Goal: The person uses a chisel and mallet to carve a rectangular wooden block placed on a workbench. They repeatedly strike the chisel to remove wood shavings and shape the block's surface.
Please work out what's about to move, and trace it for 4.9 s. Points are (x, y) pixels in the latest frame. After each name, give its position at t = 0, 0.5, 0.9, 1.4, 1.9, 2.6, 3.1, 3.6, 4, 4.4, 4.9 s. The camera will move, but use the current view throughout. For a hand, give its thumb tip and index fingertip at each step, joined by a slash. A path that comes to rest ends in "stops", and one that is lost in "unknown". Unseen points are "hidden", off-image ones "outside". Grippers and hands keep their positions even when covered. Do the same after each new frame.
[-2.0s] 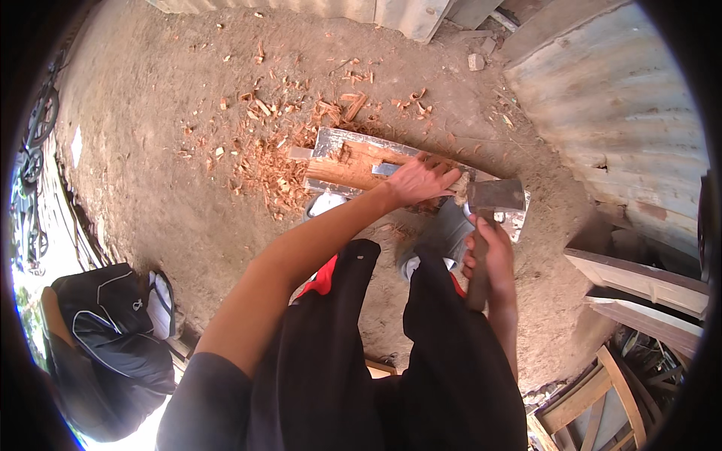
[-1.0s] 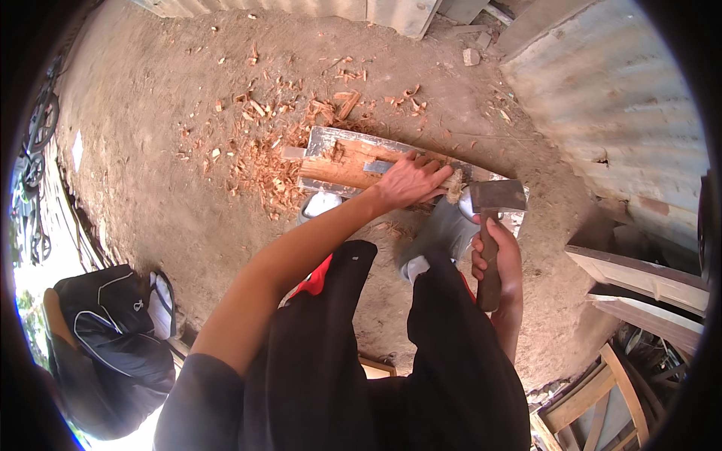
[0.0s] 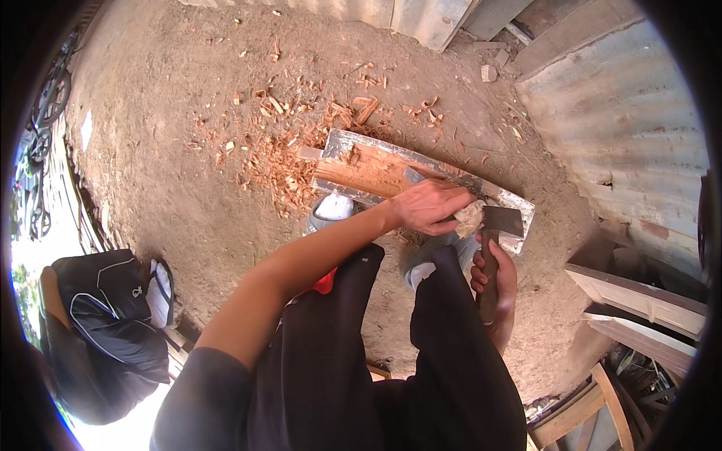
chisel with frayed wooden handle: (444, 200) (437, 184) (438, 181) (437, 171) stops
hatchet with dark wooden handle: (493, 247) (502, 249) (499, 237) (503, 223) (508, 220) (510, 222) (507, 219) (501, 218) (497, 211) (497, 209) (522, 208)
left hand: (454, 225)/(465, 202) (455, 202)/(458, 187) (455, 200)/(454, 183) (461, 181)/(455, 163) (457, 178)/(459, 155) (456, 178)/(457, 158) (451, 177)/(455, 156) (452, 174)/(457, 153) (456, 178)/(456, 160) stops
right hand: (494, 240)/(478, 238) (506, 243)/(490, 239) (506, 238)/(490, 233) (495, 216)/(485, 210) (507, 216)/(494, 210) (505, 211)/(492, 207) (508, 213)/(492, 212) (499, 213)/(487, 210) (504, 208)/(492, 207) (500, 203)/(490, 203) (521, 204)/(507, 203)

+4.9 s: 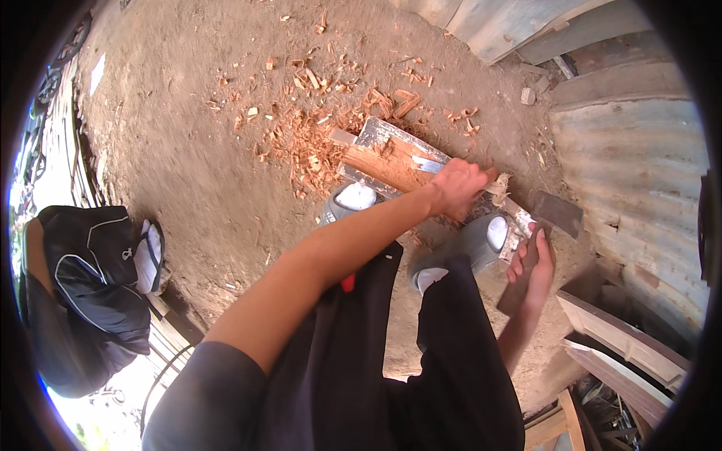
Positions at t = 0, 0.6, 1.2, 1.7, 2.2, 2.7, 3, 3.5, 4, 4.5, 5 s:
chisel with frayed wooden handle: (463, 177) (458, 178) (457, 178) (450, 177) (446, 181) (452, 174) (452, 174) (452, 177) (450, 173) (448, 174) (389, 161)
hatchet with dark wooden handle: (540, 235) (516, 238) (533, 246) (501, 238) (506, 245) (484, 236) (541, 247) (531, 239) (508, 235) (520, 239) (495, 242)
left hand: (478, 192)/(485, 176) (466, 200)/(480, 177) (474, 190)/(480, 173) (469, 190)/(474, 176) (459, 194)/(469, 180) (468, 182)/(471, 168) (472, 186)/(474, 169) (467, 193)/(473, 174) (468, 181)/(471, 168) (460, 179)/(466, 170) (406, 153)/(408, 142)
right hand: (541, 231)/(526, 227) (519, 235)/(506, 232) (528, 235)/(514, 233) (509, 232)/(494, 231) (508, 243)/(492, 243) (490, 240)/(474, 236) (544, 239)/(528, 232) (531, 229)/(516, 223) (510, 231)/(494, 229) (520, 234)/(503, 230) (496, 248)/(481, 244)

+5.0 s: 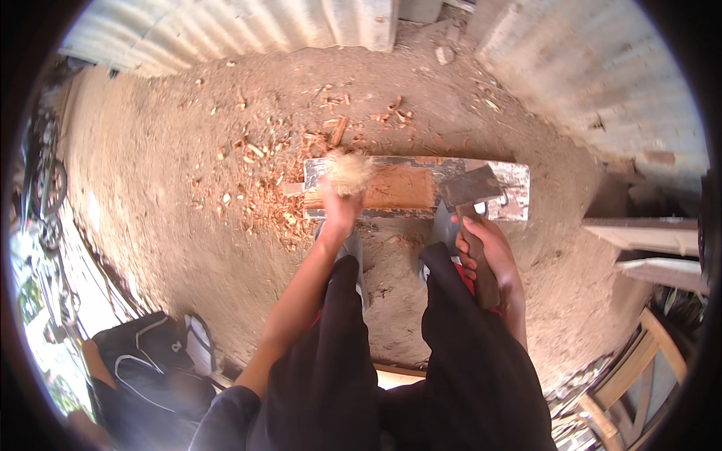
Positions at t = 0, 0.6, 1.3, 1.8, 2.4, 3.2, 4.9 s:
chisel with frayed wooden handle: (345, 187) (325, 159) (457, 197) (450, 197) stops
hatchet with dark wooden handle: (468, 213) (470, 218) (523, 236) (526, 233) (529, 212) (512, 218) (521, 221)
left hand: (356, 173)/(353, 163) (336, 147)/(336, 146) (479, 211)/(476, 198) (468, 204)/(466, 191) (472, 199)/(468, 188) (472, 197)/(467, 184) (478, 200)/(469, 186)
right hand: (469, 219)/(458, 220) (470, 220)/(458, 220) (527, 231)/(511, 232) (532, 229)/(515, 229) (511, 220)/(512, 205) (498, 233)/(504, 218) (501, 237)/(506, 218)

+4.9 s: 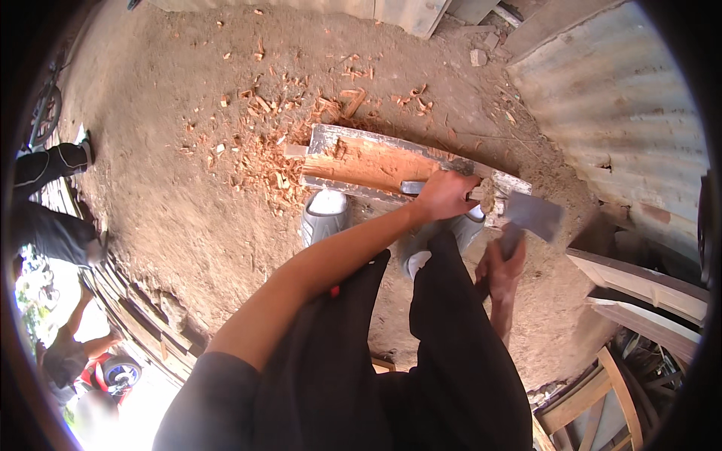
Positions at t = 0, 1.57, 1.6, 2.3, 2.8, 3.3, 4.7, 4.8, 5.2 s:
hatchet with dark wooden handle: (516, 233) (517, 226) (524, 226) (525, 232) (512, 231) (523, 234) (530, 234) (502, 229) (502, 230)
left hand: (477, 203)/(470, 187) (468, 199)/(463, 187) (468, 200)/(463, 188) (467, 202)/(463, 191) (466, 201)/(461, 190) (468, 203)/(461, 192) (462, 203)/(461, 191) stops
right hand: (494, 244)/(501, 227) (497, 240)/(506, 223) (500, 239)/(509, 222) (495, 241)/(506, 224) (492, 244)/(502, 225) (493, 239)/(504, 224) (502, 234)/(518, 223) (488, 236)/(500, 225) (488, 238)/(500, 227)

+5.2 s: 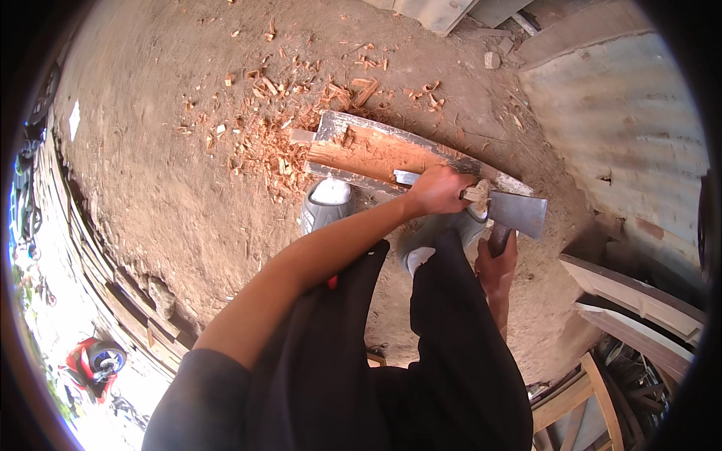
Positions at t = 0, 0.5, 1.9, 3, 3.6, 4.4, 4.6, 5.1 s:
chisel with frayed wooden handle: (444, 187) (445, 187) (441, 190) (461, 185) (458, 188) (453, 192) stops
hatchet with dark wooden handle: (503, 231) (519, 236) (522, 240) (526, 245) (520, 246) (506, 236) (526, 244) (504, 235)
left hand: (466, 203)/(463, 190) (463, 203)/(461, 189) (457, 209)/(458, 195) (477, 198)/(474, 187) (477, 200)/(478, 187) (471, 205)/(470, 193) stops
right hand: (489, 238)/(502, 228) (492, 242)/(504, 230) (496, 239)/(506, 232) (499, 253)/(511, 241) (498, 251)/(510, 239) (492, 247)/(503, 235) (501, 247)/(515, 236) (489, 248)/(502, 233)

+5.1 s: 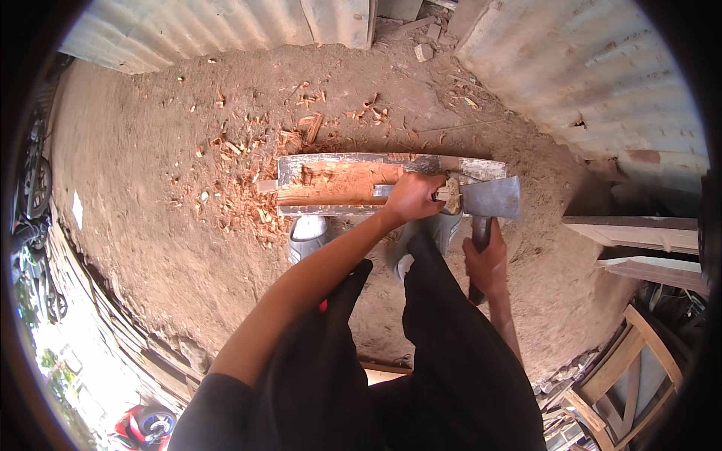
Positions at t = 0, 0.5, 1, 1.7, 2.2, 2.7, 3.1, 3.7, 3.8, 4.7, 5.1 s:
chisel with frayed wooden handle: (420, 193) (420, 192) (418, 194) (418, 191) (416, 194) (420, 195) (420, 191) (419, 192) (419, 192) (413, 192) (399, 193)
hatchet with dark wooden handle: (484, 220) (505, 226) (483, 225) (496, 222) (480, 222) (503, 220) (487, 225) (499, 221) (482, 221) (482, 224) (464, 215)
left hand: (442, 202)/(436, 190) (431, 200)/(428, 189) (434, 200)/(430, 189) (433, 203)/(429, 190) (435, 204)/(432, 190) (437, 205)/(434, 193) (438, 200)/(433, 188) (437, 201)/(433, 188) (439, 204)/(435, 190) (430, 201)/(426, 189) (413, 201)/(409, 191)
right hand: (470, 238)/(482, 219) (479, 238)/(492, 221) (462, 243)/(470, 228) (475, 236)/(488, 221) (466, 236)/(476, 219) (480, 228)/(492, 214) (477, 234)/(488, 220) (469, 237)/(487, 215) (470, 239)/(487, 213) (464, 232)/(484, 211) (456, 234)/(469, 210)

